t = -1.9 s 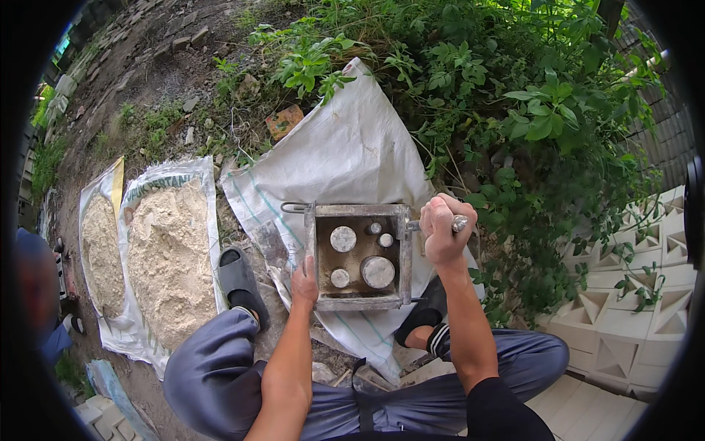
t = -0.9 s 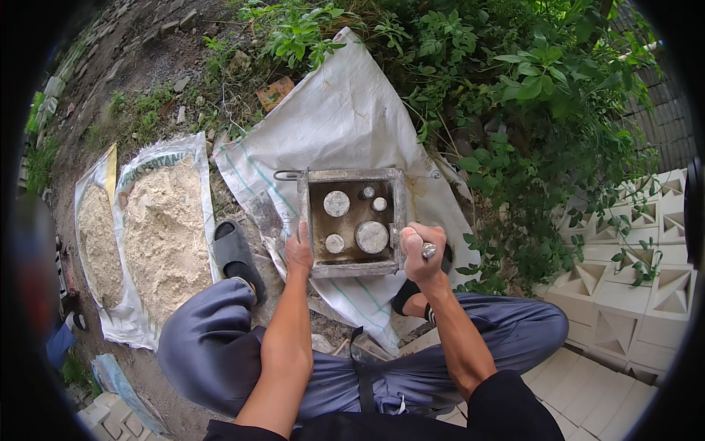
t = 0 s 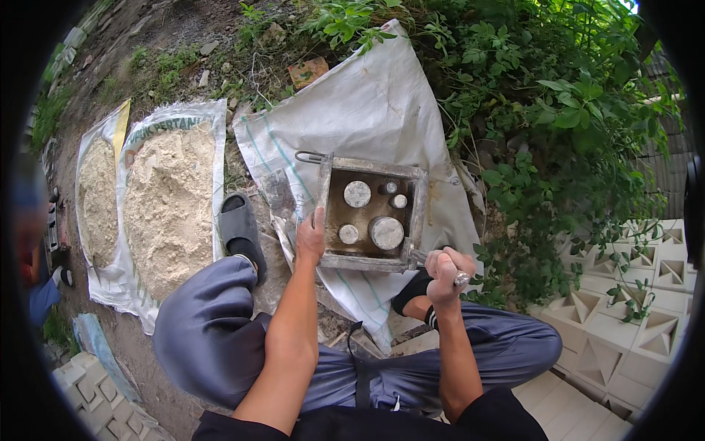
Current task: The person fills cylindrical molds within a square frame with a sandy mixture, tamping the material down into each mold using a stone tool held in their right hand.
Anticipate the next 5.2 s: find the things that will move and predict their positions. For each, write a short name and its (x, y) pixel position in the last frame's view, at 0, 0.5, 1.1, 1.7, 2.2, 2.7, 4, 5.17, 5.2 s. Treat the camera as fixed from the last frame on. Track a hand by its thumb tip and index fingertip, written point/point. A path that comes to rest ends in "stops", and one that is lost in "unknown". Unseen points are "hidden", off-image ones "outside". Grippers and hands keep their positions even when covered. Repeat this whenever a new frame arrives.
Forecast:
long metal tamping tool: (437, 268) (424, 268) (421, 274) (436, 230) (464, 195) (467, 167) (408, 187) (350, 182) (347, 180)
right hand: (439, 250)/(438, 269) (422, 262)/(420, 271) (423, 258)/(422, 273) (438, 216)/(444, 236) (516, 152)/(505, 189) (520, 132)/(499, 160) (429, 170)/(423, 189) (348, 161)/(351, 180) (343, 159)/(346, 178)

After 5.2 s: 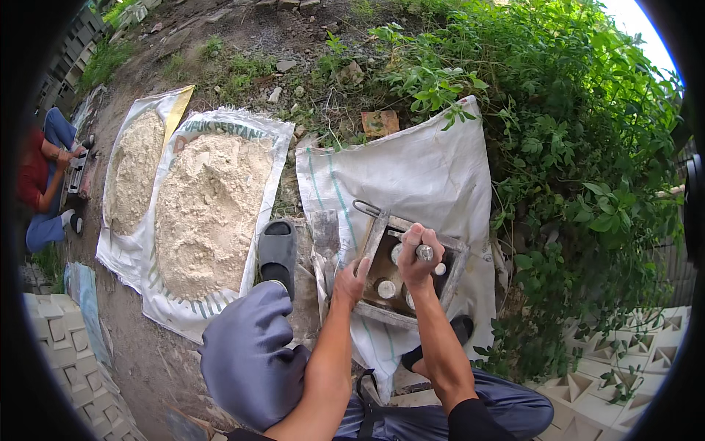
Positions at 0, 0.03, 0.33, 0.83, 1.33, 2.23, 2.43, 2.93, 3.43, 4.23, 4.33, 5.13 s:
long metal tamping tool: (414, 246) (412, 244) (414, 249) (449, 252) (451, 266) (486, 269) (477, 258) (481, 328) (449, 344) (450, 338) (436, 331) (408, 312)
right hand: (417, 226)/(415, 244) (414, 224)/(412, 242) (414, 230)/(415, 250) (475, 236)/(464, 256) (458, 253)/(454, 269) (500, 258)/(494, 273) (488, 244)/(485, 261) (533, 316)/(510, 332) (463, 334)/(452, 353) (463, 319)/(447, 337) (451, 319)/(437, 336) (418, 293)/(406, 313)

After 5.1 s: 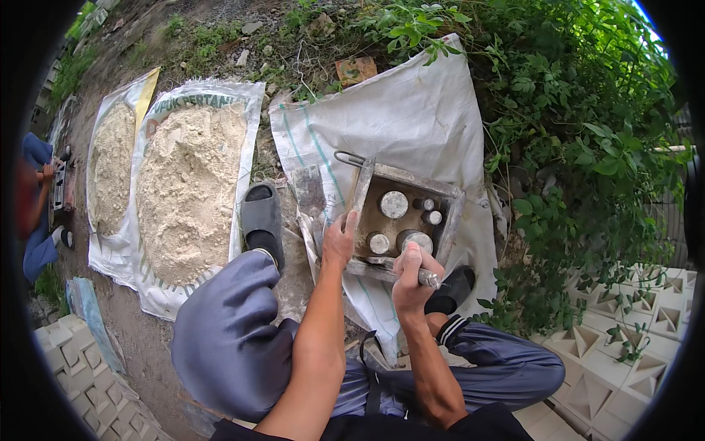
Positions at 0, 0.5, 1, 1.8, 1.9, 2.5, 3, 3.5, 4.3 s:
long metal tamping tool: (405, 269) (452, 298) (485, 227) (478, 237) stops
left hand: (355, 214)/(351, 213) (359, 210)/(355, 211) (360, 206)/(346, 190) (332, 193)/(337, 196) (350, 201)/(352, 205) (342, 206)/(332, 206) (344, 210)/(327, 208) (349, 214)/(336, 214) (341, 211)/(328, 209)
right hand: (414, 247)/(404, 270) (487, 286)/(476, 311) (482, 227)/(480, 231) (446, 228)/(441, 226) (432, 233)/(427, 232) (426, 208)/(427, 195) (427, 217)/(427, 205) (415, 235)/(417, 234) (412, 235)/(413, 234)

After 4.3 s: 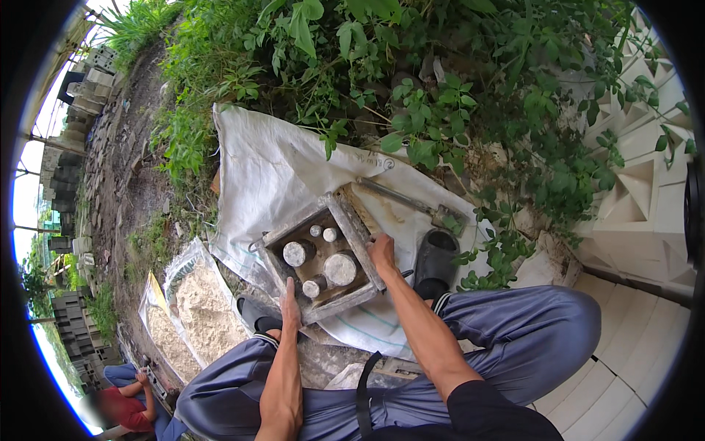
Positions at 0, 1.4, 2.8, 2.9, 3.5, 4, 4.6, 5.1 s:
left hand: (289, 280)/(294, 280) (325, 292)/(324, 280) (318, 288)/(327, 283) (329, 294)/(334, 291) (349, 312)/(329, 300) (359, 311)/(341, 296) (346, 304)/(334, 292) (355, 305)/(352, 293)
right hand: (368, 244)/(371, 242) (397, 259)/(397, 250) (392, 254)/(391, 253) (394, 262)/(394, 258) (390, 281)/(394, 264) (379, 287)/(383, 269) (374, 287)/(379, 272) (363, 289)/(362, 283)

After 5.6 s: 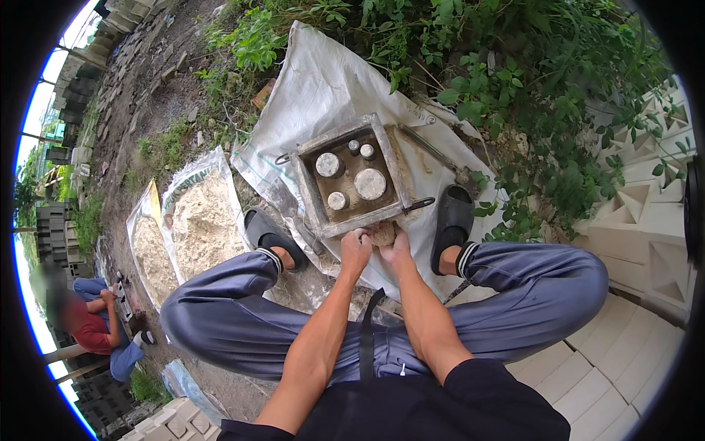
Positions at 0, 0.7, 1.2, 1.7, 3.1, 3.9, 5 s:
left hand: (364, 236)/(367, 234) (325, 207)/(328, 201) (336, 222)/(336, 218) (366, 245)/(345, 225) (402, 234)/(398, 214) (338, 236)/(344, 231) (358, 242)/(341, 237)
right hand: (392, 221)/(385, 214) (372, 204)/(366, 213) (378, 207)/(372, 205) (399, 228)/(398, 222) (412, 223)/(417, 211) (383, 226)/(384, 221) (394, 235)/(398, 222)

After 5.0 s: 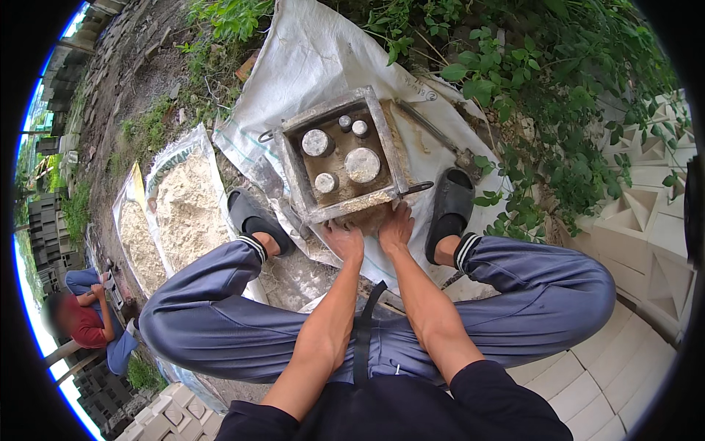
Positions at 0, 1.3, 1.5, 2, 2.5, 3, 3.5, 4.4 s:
long metal tamping tool: (436, 132) (436, 132) (436, 132) (436, 132) (436, 132) (434, 135) (465, 97) (376, 191)
left hand: (349, 224)/(331, 218) (366, 227)/(361, 214) (375, 228)/(375, 215) (366, 190)/(367, 178) (368, 205)/(356, 182) (338, 213)/(333, 184) (334, 209)/(322, 180) (348, 206)/(297, 178)
right hand: (388, 217)/(392, 203) (373, 217)/(367, 211) (394, 213)/(385, 208) (399, 177)/(389, 172) (439, 151)/(437, 137) (436, 142)/(437, 129) (454, 83)/(457, 71) (359, 163)/(370, 188)

